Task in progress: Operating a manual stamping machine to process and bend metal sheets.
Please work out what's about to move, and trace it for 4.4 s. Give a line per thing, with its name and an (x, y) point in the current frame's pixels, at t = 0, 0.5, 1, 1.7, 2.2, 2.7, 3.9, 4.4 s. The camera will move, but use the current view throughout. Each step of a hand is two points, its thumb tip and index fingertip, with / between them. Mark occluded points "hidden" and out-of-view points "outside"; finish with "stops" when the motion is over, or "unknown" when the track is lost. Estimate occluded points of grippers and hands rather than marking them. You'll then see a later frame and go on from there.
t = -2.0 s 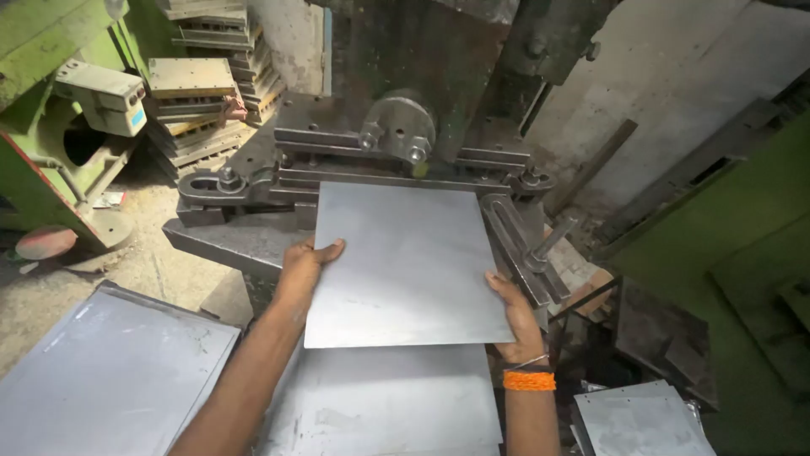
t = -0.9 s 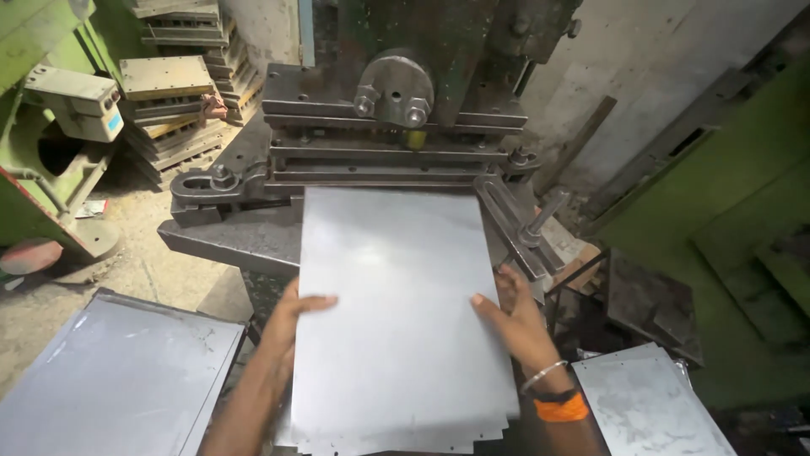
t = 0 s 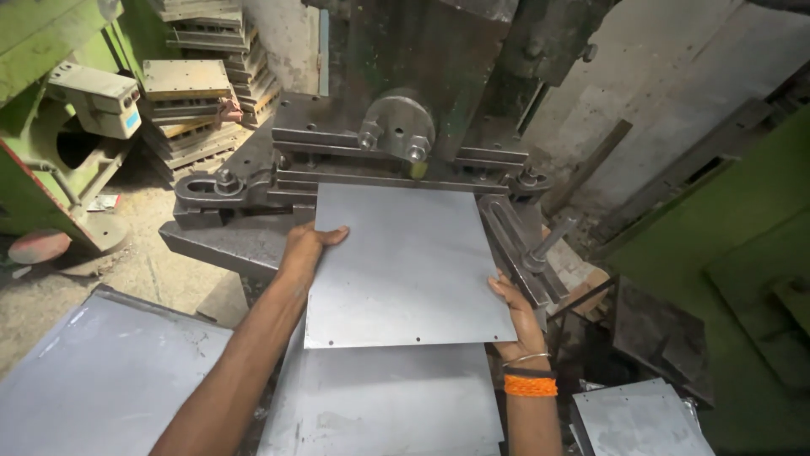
grey metal sheet: (404, 260) (406, 262) (396, 308) (398, 263) (399, 256) (397, 253) (386, 340) (409, 334)
left hand: (344, 236)/(336, 223) (344, 245)/(337, 234) (324, 309)/(324, 286) (345, 249)/(332, 229) (349, 242)/(336, 227) (347, 242)/(333, 224) (301, 310)/(269, 280) (30, 415)/outside
right hand: (497, 284)/(497, 272) (488, 301)/(486, 281) (487, 367)/(488, 332) (499, 296)/(497, 279) (499, 286)/(501, 273) (498, 283)/(493, 267) (416, 375)/(443, 333) outside

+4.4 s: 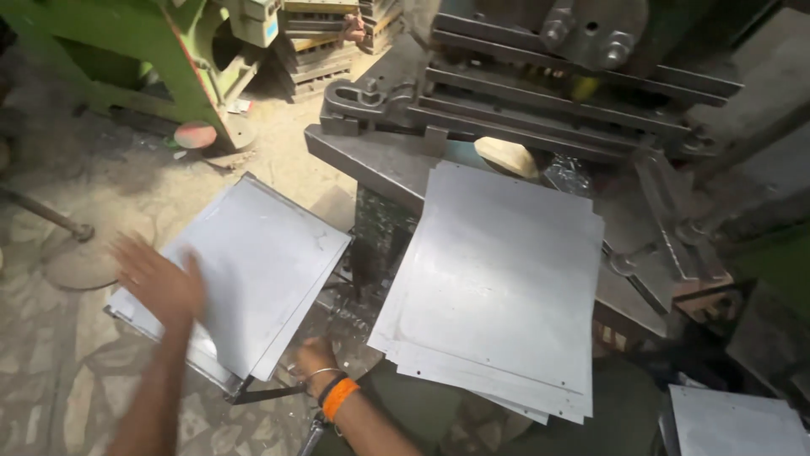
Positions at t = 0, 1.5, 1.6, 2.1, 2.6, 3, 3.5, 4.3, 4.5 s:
grey metal sheet: (238, 272) (234, 274) (236, 273) (239, 271) (237, 270) (245, 269) (249, 270) (250, 293) (254, 279)
left hand: (190, 252)/(133, 237) (339, 249)/(350, 228) (341, 249)/(348, 232) (345, 244)/(346, 236) (347, 242)/(347, 236) (347, 222)/(344, 216) (269, 292)/(219, 277) (256, 301)/(234, 285) (211, 280)/(174, 260)
right hand: (301, 355)/(303, 343) (282, 342)/(293, 366) (282, 341)/(293, 366) (281, 343)/(292, 368) (279, 343)/(291, 365) (281, 341)/(292, 365) (281, 342)/(296, 351) (284, 348)/(292, 347) (294, 341)/(303, 349)

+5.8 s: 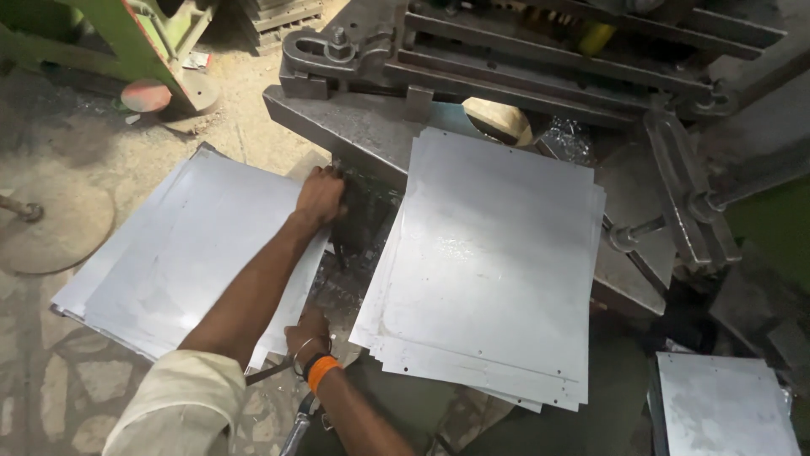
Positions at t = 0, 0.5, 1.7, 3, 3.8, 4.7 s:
grey metal sheet: (209, 256) (204, 258) (212, 254) (237, 279) (495, 189) (541, 167)
left hand: (346, 215)/(342, 189) (342, 210)/(335, 192) (346, 200)/(328, 182) (223, 295)/(185, 280) (411, 197)/(410, 178) (474, 148)/(463, 146)
right hand: (285, 330)/(299, 320) (283, 337)/(291, 326) (290, 330)/(297, 322) (263, 332)/(301, 307) (591, 251)/(593, 232) (645, 213)/(644, 203)

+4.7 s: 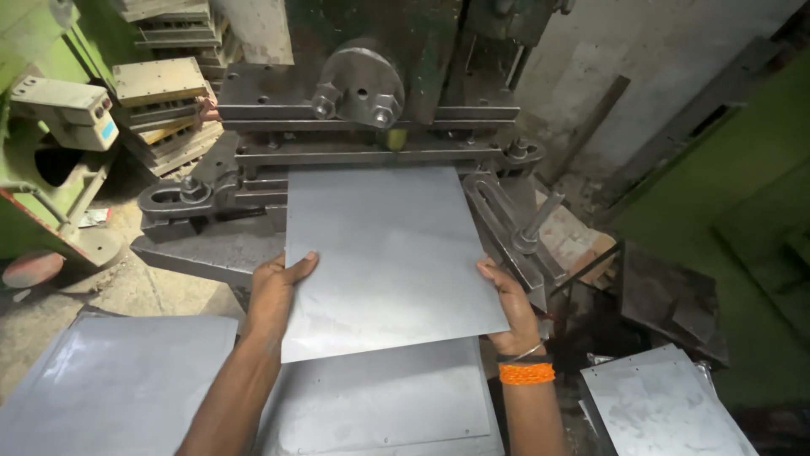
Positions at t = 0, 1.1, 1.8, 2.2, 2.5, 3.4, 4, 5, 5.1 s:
grey metal sheet: (382, 256) (363, 304) (364, 334) (376, 284) (374, 268) (368, 256) (372, 292) (362, 399) (362, 399)
grey metal sheet: (127, 393) (127, 393) (127, 393) (127, 393) (127, 393) (127, 393) (127, 393) (120, 441) (103, 445)
left hand: (316, 260)/(311, 259) (232, 305)/(321, 301) (263, 307)/(283, 295) (304, 274)/(298, 252) (307, 249)/(295, 231) (317, 232)/(303, 220) (160, 345)/(137, 338) outside/(80, 449) outside/(63, 442)
right hand: (480, 265)/(480, 256) (466, 313)/(474, 281) (481, 332)/(485, 316) (480, 301)/(478, 277) (470, 280)/(468, 264) (472, 268)/(470, 261) (476, 329)/(471, 302) outside outside

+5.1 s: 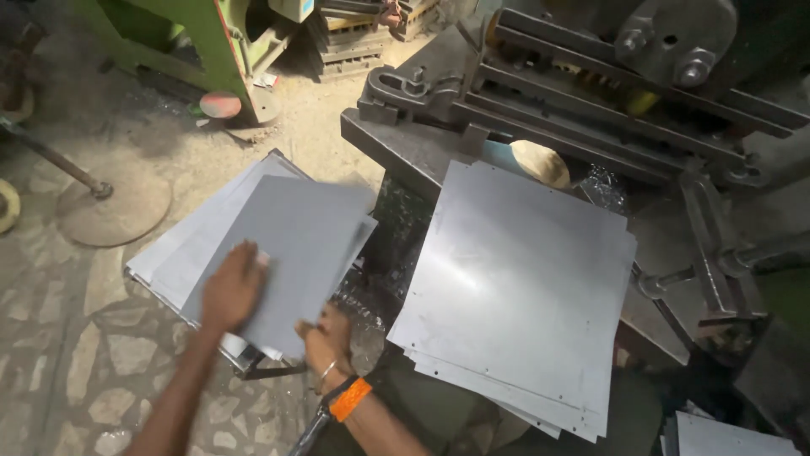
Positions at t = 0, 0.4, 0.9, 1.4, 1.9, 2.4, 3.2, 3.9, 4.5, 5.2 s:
grey metal sheet: (281, 263) (420, 249) (583, 225) (579, 228) (586, 229) (507, 270) (564, 289) (560, 234) (557, 234) (548, 257)
left hand: (261, 263)/(249, 246) (338, 270)/(342, 227) (519, 211)/(511, 195) (531, 209)/(520, 192) (539, 201)/(532, 187) (409, 246)/(441, 253) (486, 217)/(487, 217) (534, 185)/(520, 164) (530, 181)/(519, 162) (508, 179)/(489, 158)
right hand: (302, 332)/(304, 305) (507, 348)/(504, 327) (686, 295)/(690, 279) (679, 320)/(677, 305) (695, 306)/(691, 289) (642, 327)/(644, 287) (697, 357)/(685, 334) (675, 280)/(665, 269) (671, 284)/(660, 268) (653, 313)/(670, 296)

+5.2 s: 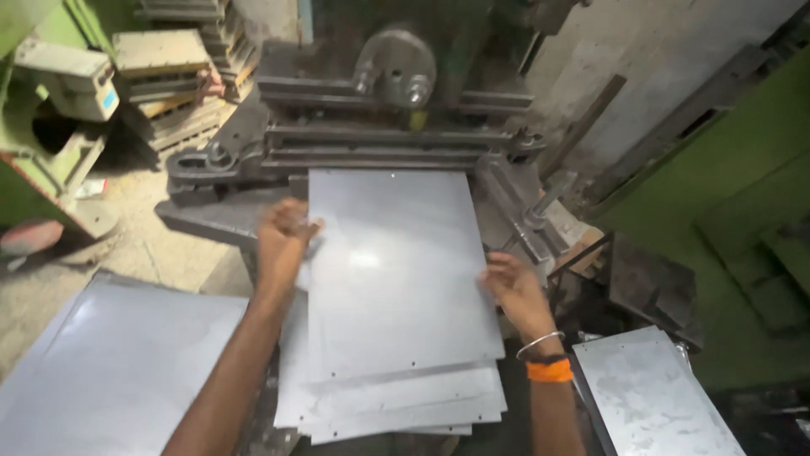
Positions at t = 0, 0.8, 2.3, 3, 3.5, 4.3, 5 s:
grey metal sheet: (399, 266) (412, 303) stops
grey metal sheet: (127, 367) (145, 425) (149, 414) (143, 404) (135, 396) (132, 412) (129, 413)
left hand: (322, 221)/(301, 208) (169, 443)/(107, 448) (148, 339)/(96, 333) (102, 315)/(58, 326) (88, 306)/(75, 316) (67, 304)/(64, 307) (81, 291)/(62, 311)
right hand: (483, 277)/(492, 257) outside (216, 455)/(225, 411) outside/(192, 404) outside/(189, 402) outside/(187, 411) outside/(186, 407)

